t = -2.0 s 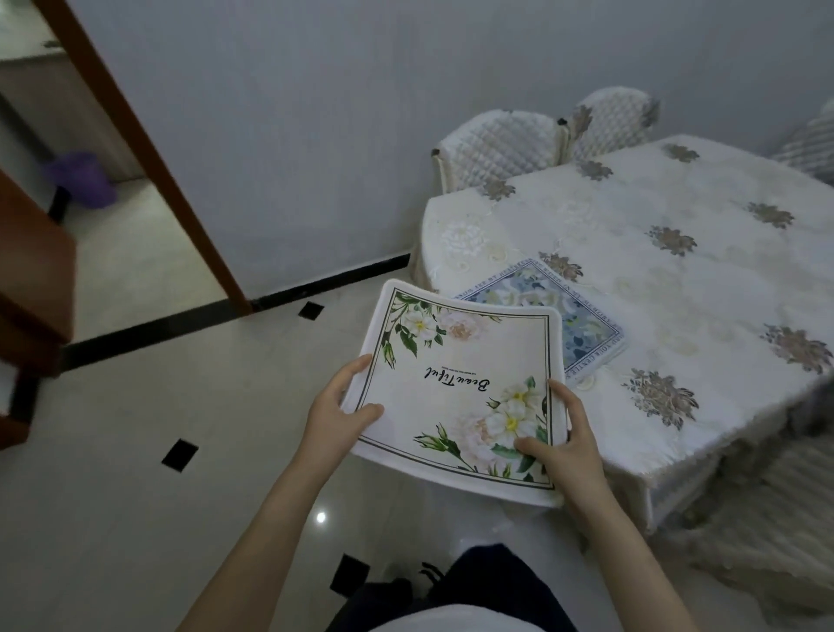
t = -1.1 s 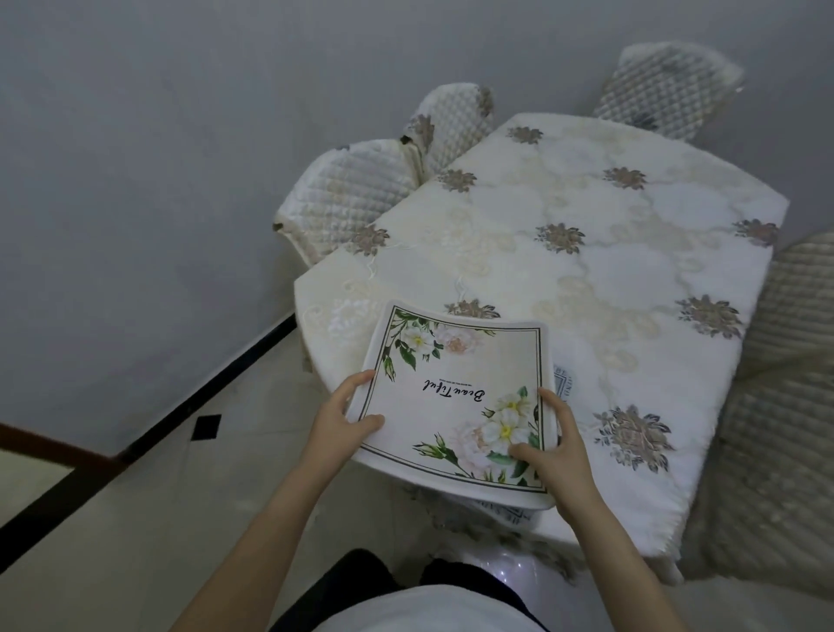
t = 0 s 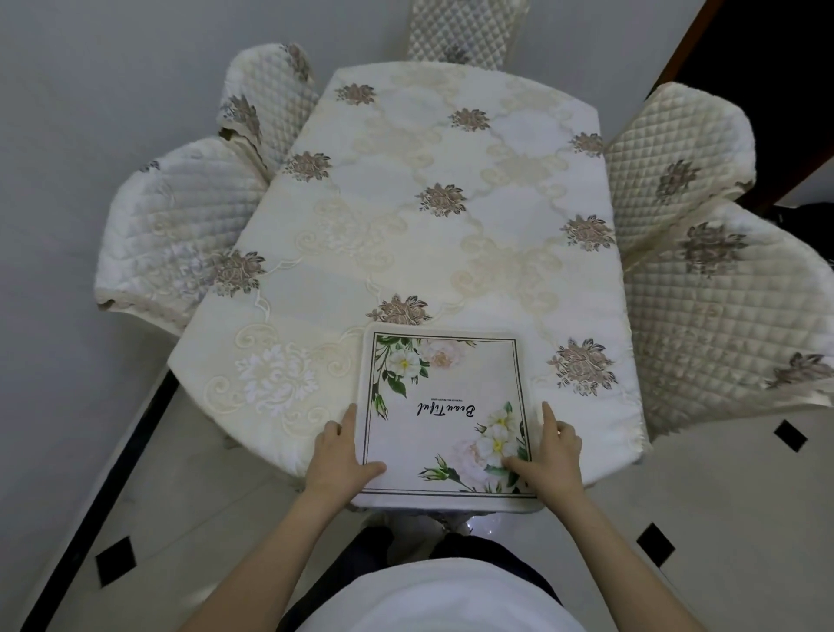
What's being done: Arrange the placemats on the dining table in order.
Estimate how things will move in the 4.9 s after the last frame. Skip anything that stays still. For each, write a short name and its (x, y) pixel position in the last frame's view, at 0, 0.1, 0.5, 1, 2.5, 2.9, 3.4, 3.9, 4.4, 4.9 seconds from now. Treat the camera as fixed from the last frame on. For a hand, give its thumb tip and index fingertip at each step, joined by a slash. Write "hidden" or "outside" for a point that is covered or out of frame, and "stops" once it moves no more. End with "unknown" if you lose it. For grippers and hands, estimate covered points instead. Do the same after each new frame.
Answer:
white placemat with roses and script lettering: (446, 413) (445, 413) (447, 412) (447, 413) (448, 413) (452, 413) (436, 403) (297, 368) (242, 322) (274, 275)
left hand: (386, 460)/(351, 402) (385, 453)/(348, 403) (391, 439)/(350, 396) (400, 441)/(389, 388) (387, 423)/(387, 389) (384, 429)/(385, 391) (373, 432)/(368, 393) (223, 394)/(224, 353) (170, 336)/(175, 299) (211, 280)/(221, 250)
right hand: (504, 459)/(545, 407) (501, 456)/(541, 418) (506, 458)/(529, 433) (508, 441)/(531, 400) (521, 445)/(526, 412) (528, 450)/(524, 408) (515, 419)/(503, 374) (376, 389)/(378, 346) (311, 354)/(317, 309) (332, 305)/(340, 270)

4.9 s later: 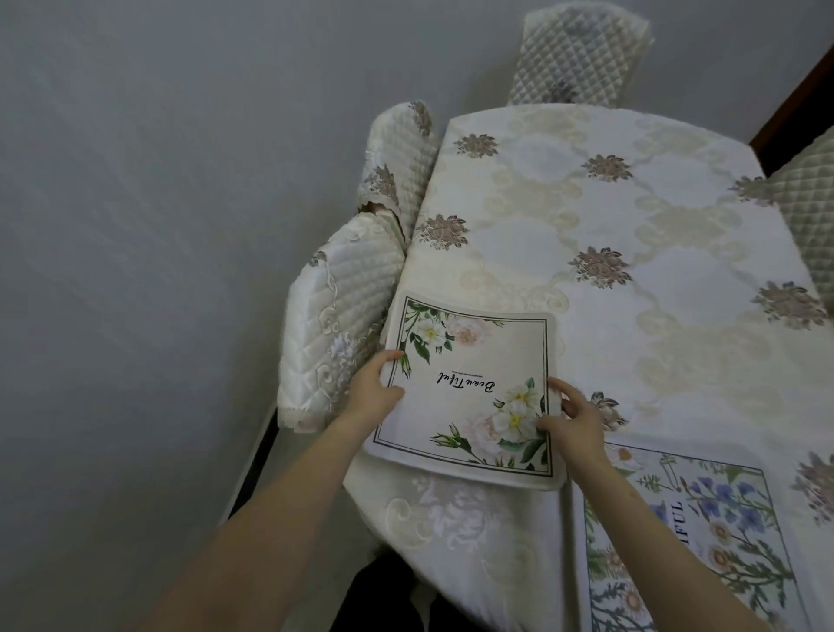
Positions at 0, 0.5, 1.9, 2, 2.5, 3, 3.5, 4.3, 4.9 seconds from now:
white placemat with roses and script lettering: (467, 386) (457, 374) (455, 378) (454, 378) (457, 379) (452, 370) (453, 374) stops
left hand: (397, 392)/(403, 356) (395, 380)/(394, 344) (451, 333)/(454, 311) (453, 330)/(455, 308) (423, 327)/(417, 299) (434, 356)/(432, 327) (426, 400)/(425, 369) (416, 389)/(415, 364) (462, 449)/(478, 424)
right hand: (540, 425)/(543, 380) (520, 405)/(528, 372) (455, 325)/(465, 306) (456, 324)/(465, 306) (492, 336)/(505, 312) (459, 351)/(473, 329) (451, 402)/(463, 375) (479, 400)/(489, 380) (569, 496)/(581, 465)

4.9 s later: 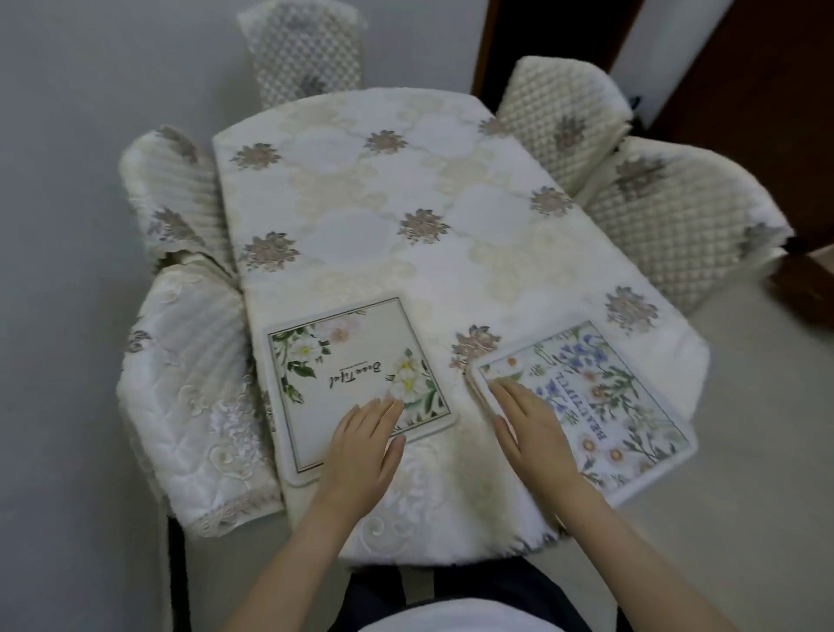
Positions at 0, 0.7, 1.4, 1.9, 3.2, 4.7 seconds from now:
wildflower placemat with BEAUTIFUL print: (585, 407) (538, 415) (526, 414) (517, 414) (541, 392) (511, 284)
left hand: (400, 433)/(400, 405) (584, 422)/(560, 396) (572, 452)/(539, 426) (564, 450)/(528, 421) (572, 407)/(557, 384) (531, 263)/(519, 250)
right hand: (496, 413)/(491, 386) (645, 403)/(622, 379) (665, 407)/(648, 378) (649, 402)/(627, 374) (690, 374)/(673, 348) (613, 238)/(603, 224)

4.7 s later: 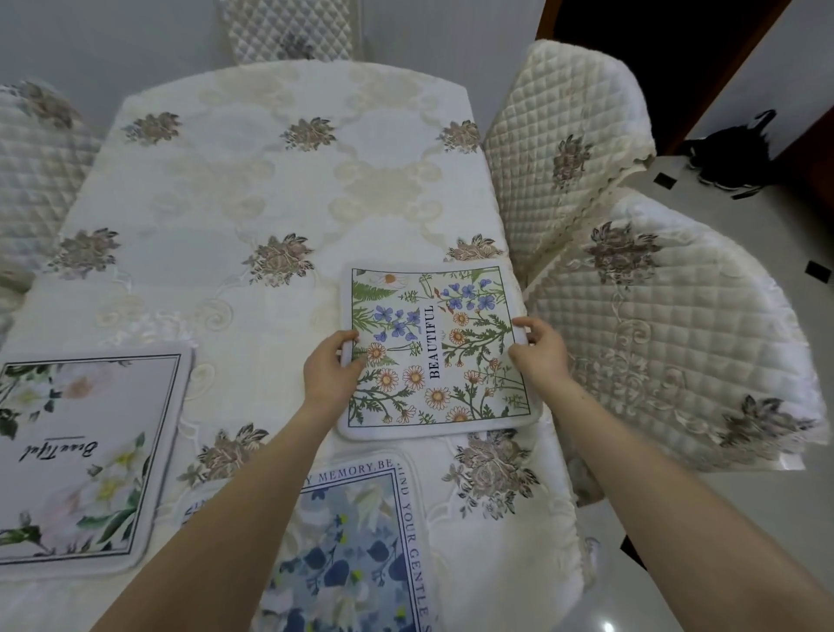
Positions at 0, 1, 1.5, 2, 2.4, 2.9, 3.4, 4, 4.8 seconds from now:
left hand: (363, 359)/(358, 335) (373, 372)/(366, 345) (370, 375)/(359, 349) (381, 388)/(357, 357) (403, 384)/(387, 351) (404, 372)/(391, 340) (419, 304)/(413, 273) (379, 298)/(356, 271) (434, 388)/(421, 350)
right hand: (516, 351)/(513, 323) (524, 358)/(521, 328) (509, 361)/(517, 333) (493, 360)/(503, 332) (493, 360)/(503, 333) (486, 351)/(491, 320) (411, 295)/(416, 269) (473, 289)/(489, 261) (431, 382)/(442, 346)

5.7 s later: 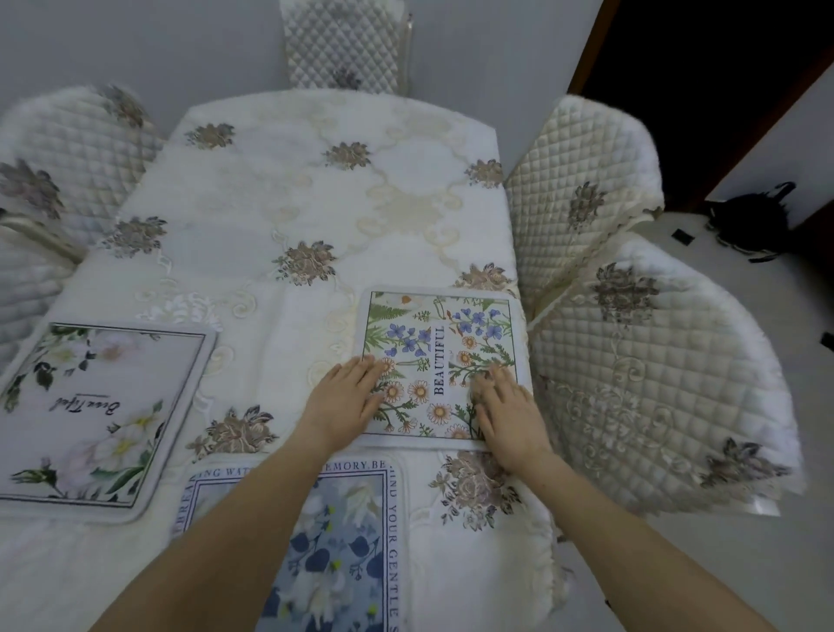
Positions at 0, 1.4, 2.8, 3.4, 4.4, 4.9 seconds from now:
blue floral placemat with text border: (300, 554) (278, 603) outside outside outside outside
left hand: (380, 390)/(379, 355) (155, 624)/(160, 558) outside outside outside outside
right hand: (482, 400)/(482, 369) (359, 609)/(375, 556) outside/(292, 599) outside outside outside

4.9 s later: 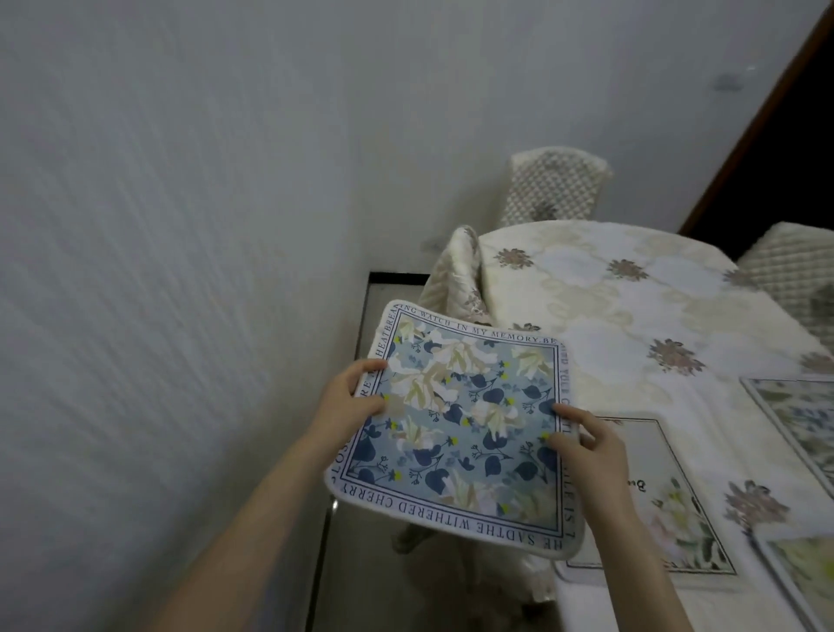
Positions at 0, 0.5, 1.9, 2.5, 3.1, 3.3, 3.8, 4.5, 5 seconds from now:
blue floral placemat with text border: (461, 421) (450, 333) (509, 197) (546, 226) (542, 270) (542, 277) (539, 288) (541, 272) (539, 290)
left hand: (386, 402)/(390, 364) (389, 318)/(396, 290) (476, 183)/(487, 170) (531, 208)/(546, 199) (527, 249)/(544, 245) (527, 256)/(543, 255) (521, 268)/(538, 264) (555, 259)/(573, 259) (564, 281)/(582, 282)
right hand: (548, 434)/(548, 406) (521, 349)/(523, 327) (546, 216)/(553, 203) (561, 251)/(577, 245) (545, 298)/(563, 296) (546, 305)/(563, 302) (545, 313)/(561, 320) (562, 277)/(583, 285) (567, 281)/(586, 289)

